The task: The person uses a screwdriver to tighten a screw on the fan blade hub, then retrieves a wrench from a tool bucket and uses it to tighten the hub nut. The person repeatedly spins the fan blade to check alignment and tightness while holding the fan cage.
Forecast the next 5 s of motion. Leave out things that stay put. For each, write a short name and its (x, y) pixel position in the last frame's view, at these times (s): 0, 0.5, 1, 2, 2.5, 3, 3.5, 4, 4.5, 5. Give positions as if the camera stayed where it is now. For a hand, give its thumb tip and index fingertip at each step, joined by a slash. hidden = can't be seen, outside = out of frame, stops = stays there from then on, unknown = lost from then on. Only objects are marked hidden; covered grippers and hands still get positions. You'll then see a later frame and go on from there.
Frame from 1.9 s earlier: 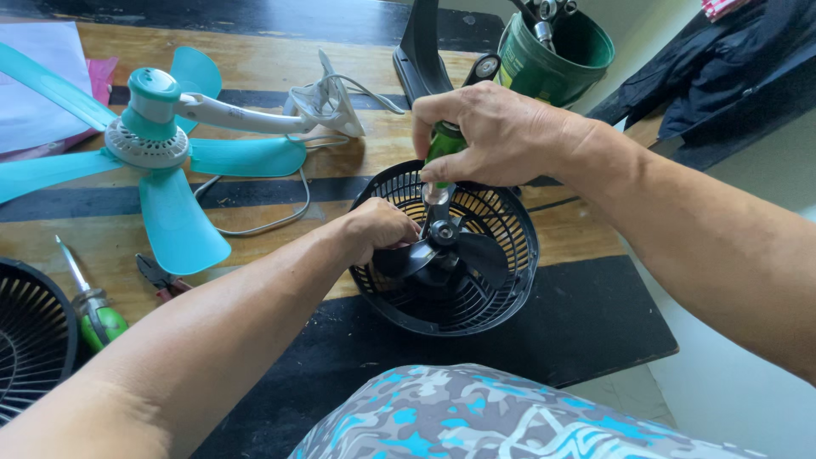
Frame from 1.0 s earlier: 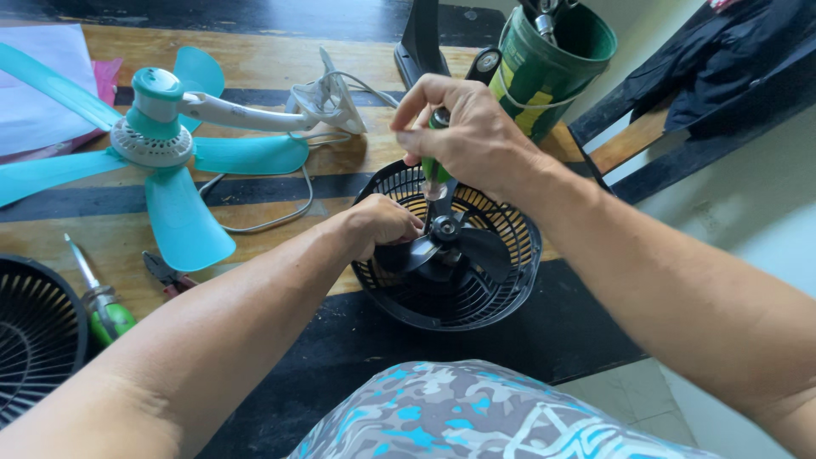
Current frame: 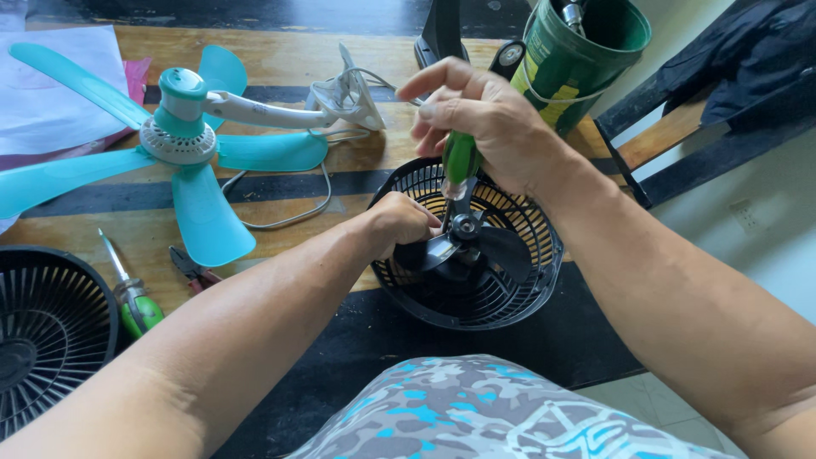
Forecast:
green-handled screwdriver: (456, 176) (473, 175) (478, 162) (457, 175) (465, 162) (471, 167) (491, 163) (503, 166) (628, 129) (618, 247)
left hand: (441, 232)/(443, 225) (442, 229)/(444, 222) (439, 228)/(441, 225) (429, 237)/(439, 226) (435, 227)/(443, 225) (436, 227)/(445, 226) (444, 223)/(443, 224) (443, 223)/(442, 225) (441, 224)/(443, 221) (455, 226)/(460, 215)
right hand: (434, 111)/(417, 101) (461, 100)/(444, 99) (464, 79)/(454, 73) (443, 174)/(429, 133) (429, 151)/(460, 122) (449, 169)/(451, 126) (470, 168)/(481, 112) (478, 153)/(518, 121) (611, 89)/(675, 81) (626, 243)/(645, 251)

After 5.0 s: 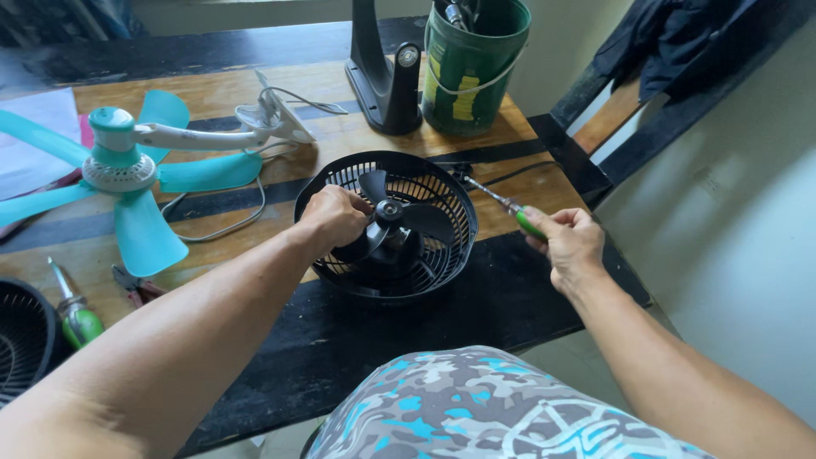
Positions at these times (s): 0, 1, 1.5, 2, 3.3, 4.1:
green-handled screwdriver: (520, 214) (498, 245) (507, 274) stops
black fan cage with blade: (386, 227) (370, 242) (369, 265) (361, 260) (350, 242) (352, 234)
left hand: (363, 221)/(371, 210) (362, 263)/(347, 243) (338, 293)/(332, 261) (321, 291)/(315, 262) (334, 246)/(330, 238) (336, 242)/(326, 223)
right hand: (531, 209)/(552, 214) (481, 214)/(488, 199) (433, 222)/(425, 204) (416, 194)/(409, 185) (337, 173)/(352, 137) (344, 159)/(354, 135)

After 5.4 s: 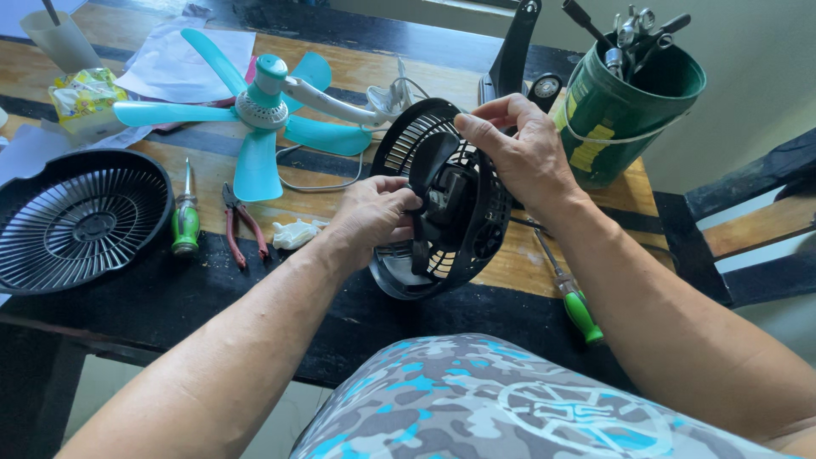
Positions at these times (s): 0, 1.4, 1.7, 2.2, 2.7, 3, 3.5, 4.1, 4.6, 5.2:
left hand: (419, 200)/(416, 185) (416, 198)/(417, 180) (410, 194)/(413, 183) (406, 198)/(415, 181) (406, 200)/(413, 182) (406, 201)/(415, 184) (409, 202)/(413, 184) (409, 203)/(413, 186) (417, 207)/(411, 185) (433, 224)/(414, 192)
right hand: (461, 124)/(475, 120) (463, 117)/(476, 118) (455, 119)/(472, 117) (446, 126)/(469, 113) (448, 128)/(470, 116) (444, 128)/(468, 115) (451, 132)/(473, 117) (453, 136)/(472, 118) (471, 136)/(475, 119) (502, 142)/(500, 143)

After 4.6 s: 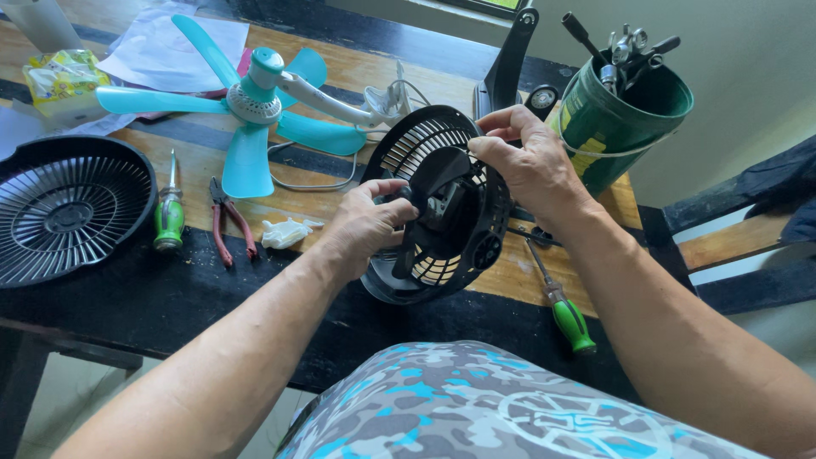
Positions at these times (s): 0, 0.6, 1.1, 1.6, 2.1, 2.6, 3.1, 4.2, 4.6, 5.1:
black fan cage with blade: (433, 204) (431, 208) (442, 223) (449, 224) stops
left hand: (414, 209)/(407, 187) (430, 228)/(411, 194) (409, 238)/(395, 211) (392, 227)/(399, 231) (429, 218)/(422, 228) (442, 215)/(438, 224) (442, 217)/(433, 222) (422, 211)/(429, 223) stops
right hand: (474, 142)/(477, 124) (503, 149)/(499, 149) (518, 189)/(516, 191) (521, 190)/(511, 193) (517, 192)/(508, 195) (517, 190)/(507, 194) (515, 193)/(507, 199) stops

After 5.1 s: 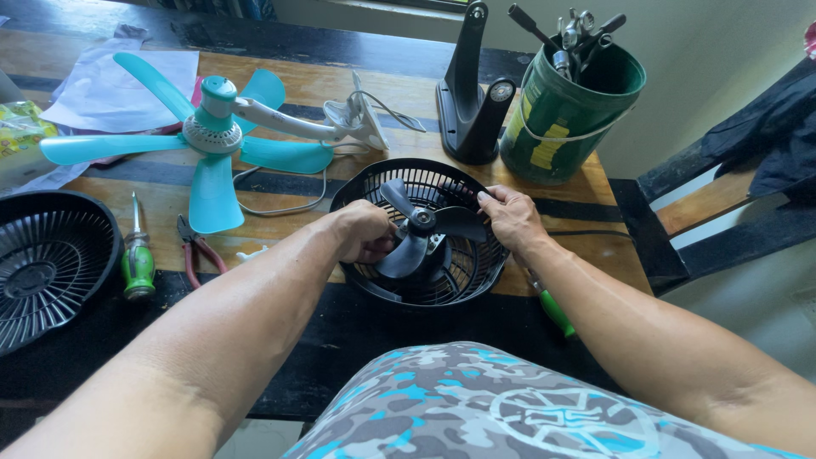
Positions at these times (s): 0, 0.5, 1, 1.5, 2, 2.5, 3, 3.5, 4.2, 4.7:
black fan cage with blade: (420, 233) (420, 232) (419, 233) (418, 234) (403, 226) (400, 226) (416, 223) stops
green tool bucket: (570, 111) (570, 111) (570, 111) (570, 111) (570, 111) (570, 111) (570, 111) (561, 98) (555, 102) (554, 100)
left hand: (388, 222)/(398, 234) (391, 223)/(400, 230) (386, 221)/(397, 233) (396, 231)/(397, 232) (395, 223)/(395, 226) (392, 225)/(393, 229) (390, 183)/(363, 179) (572, 117)/(536, 122) (589, 82)/(506, 93) (576, 98)/(515, 86)
right hand: (481, 195)/(474, 202) (480, 195)/(473, 202) (479, 194)/(473, 202) (482, 191)/(476, 197) (442, 224)/(466, 189) (440, 211)/(452, 196) (583, 116)/(601, 83) (611, 89)/(610, 90) (613, 131)/(616, 120) (640, 136)/(617, 126)

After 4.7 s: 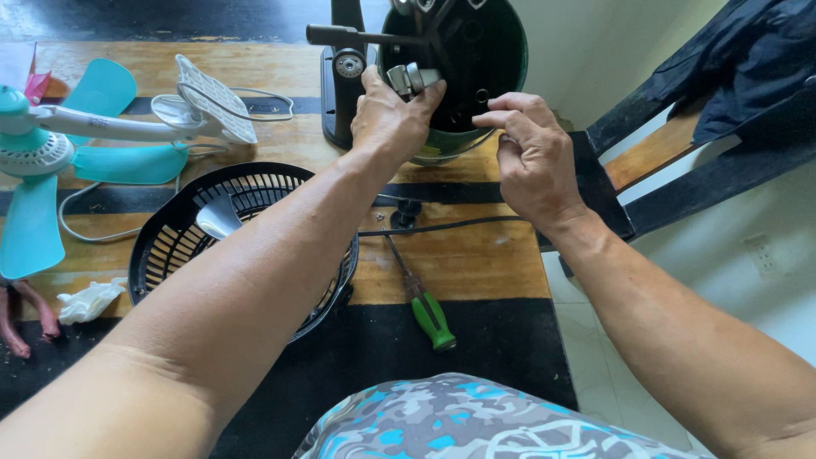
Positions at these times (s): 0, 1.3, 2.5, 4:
green tool bucket: (451, 79) (441, 65) (443, 67) (447, 89)
bunch of metal wrenches: (427, 23) (418, 19) (417, 14) outside
left hand: (441, 85)/(378, 70) (422, 99)/(371, 67) (439, 70)/(384, 60) (441, 56)/(402, 62)
right hand: (507, 135)/(478, 123) (439, 73)/(437, 67) (411, 58)/(424, 24) (425, 30)/(427, 11)

